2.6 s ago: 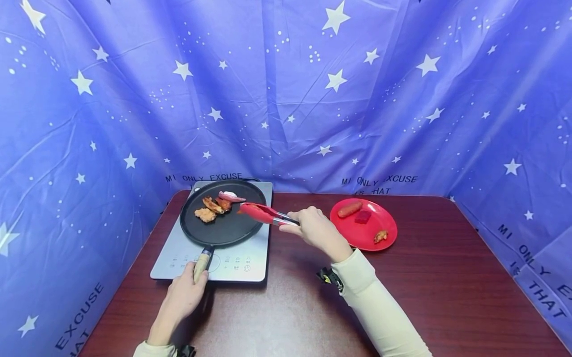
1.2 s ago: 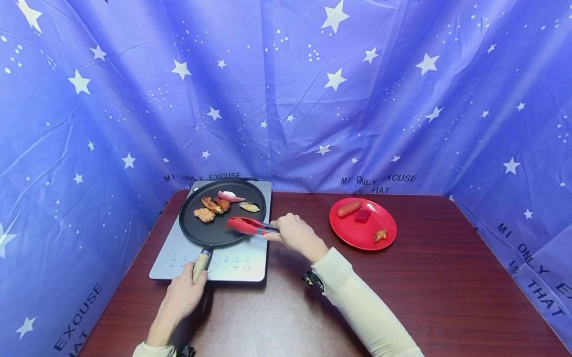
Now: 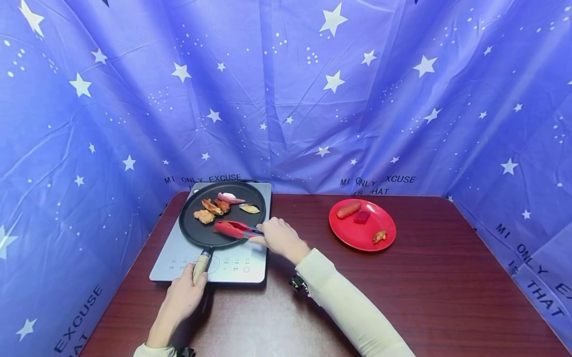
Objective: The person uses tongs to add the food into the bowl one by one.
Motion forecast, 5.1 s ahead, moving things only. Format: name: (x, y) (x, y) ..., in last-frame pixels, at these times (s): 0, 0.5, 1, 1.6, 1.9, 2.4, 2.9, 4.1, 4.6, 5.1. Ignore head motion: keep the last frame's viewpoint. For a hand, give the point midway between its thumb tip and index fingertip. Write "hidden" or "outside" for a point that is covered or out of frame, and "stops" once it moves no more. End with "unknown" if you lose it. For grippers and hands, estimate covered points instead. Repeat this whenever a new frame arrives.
red kitchen tongs: (244, 231) (240, 231) (236, 231) (239, 229) (239, 227) (247, 218) (282, 218) (367, 223) (374, 225) (375, 230)
right hand: (262, 241) (257, 239) (254, 240) (258, 237) (261, 236) (267, 229) (300, 228) (381, 236) (390, 239) (389, 246)

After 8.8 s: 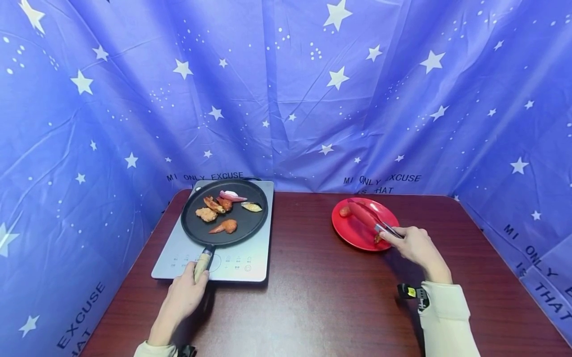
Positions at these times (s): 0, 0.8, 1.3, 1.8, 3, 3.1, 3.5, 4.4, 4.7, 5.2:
red kitchen tongs: (375, 222) (369, 219) (356, 217) (338, 214) (295, 218) (293, 218) (281, 217) (269, 217) (267, 218) (265, 219)
dark red meat chunk: (357, 207) hidden hidden hidden (264, 202) (262, 202) (251, 204) (245, 208) stops
right hand: (393, 237) (386, 236) (372, 233) (353, 229) (312, 234) (309, 233) (296, 230) (290, 231) stops

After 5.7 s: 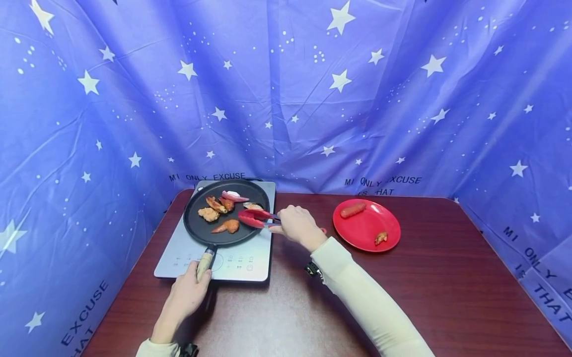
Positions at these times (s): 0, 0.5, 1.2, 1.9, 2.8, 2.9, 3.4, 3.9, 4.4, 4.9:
red kitchen tongs: (264, 219) (259, 220) (255, 219) (250, 216) (247, 213) (247, 213) (244, 212) (245, 211) (251, 210) (285, 204)
dark red meat chunk: (245, 213) (243, 213) (238, 212) (235, 210) (232, 208) stops
right hand: (283, 229) (278, 229) (272, 227) (267, 224) (264, 220) (263, 220) (260, 219) (260, 220) (269, 220) (301, 216)

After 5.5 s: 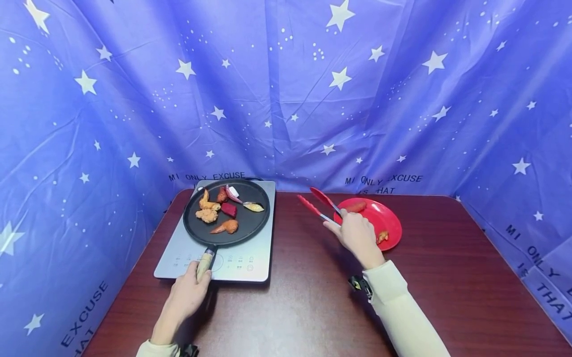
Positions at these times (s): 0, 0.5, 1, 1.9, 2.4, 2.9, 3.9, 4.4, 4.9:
red kitchen tongs: (327, 209) (356, 216) (360, 218) (372, 225) (377, 225) (378, 221) (381, 225) stops
sausage: (355, 207) (355, 207) (355, 207) (359, 210) (364, 211) (367, 211) (366, 214) (360, 216) (362, 216)
right hand: (342, 223) (367, 229) (373, 230) (388, 239) (391, 240) (392, 237) (396, 242) stops

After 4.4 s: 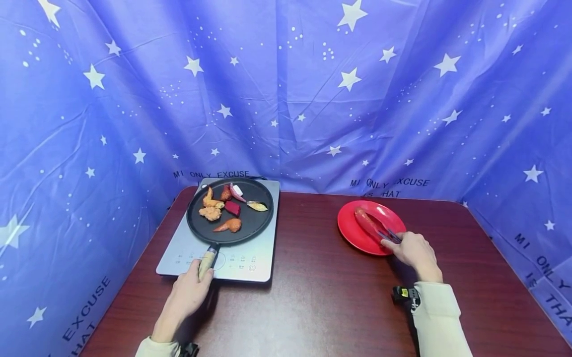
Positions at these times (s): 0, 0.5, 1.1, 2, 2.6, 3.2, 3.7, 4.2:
red kitchen tongs: (382, 230) (383, 231) (383, 231) (381, 224) (377, 223) (370, 221) (358, 218) (339, 214)
sausage: (366, 219) (367, 219) (365, 218) (364, 208) (358, 206) (351, 202) (335, 199) (316, 194)
right hand: (398, 247) (399, 247) (397, 242) (396, 240) (392, 239) (385, 238) (370, 234) (351, 227)

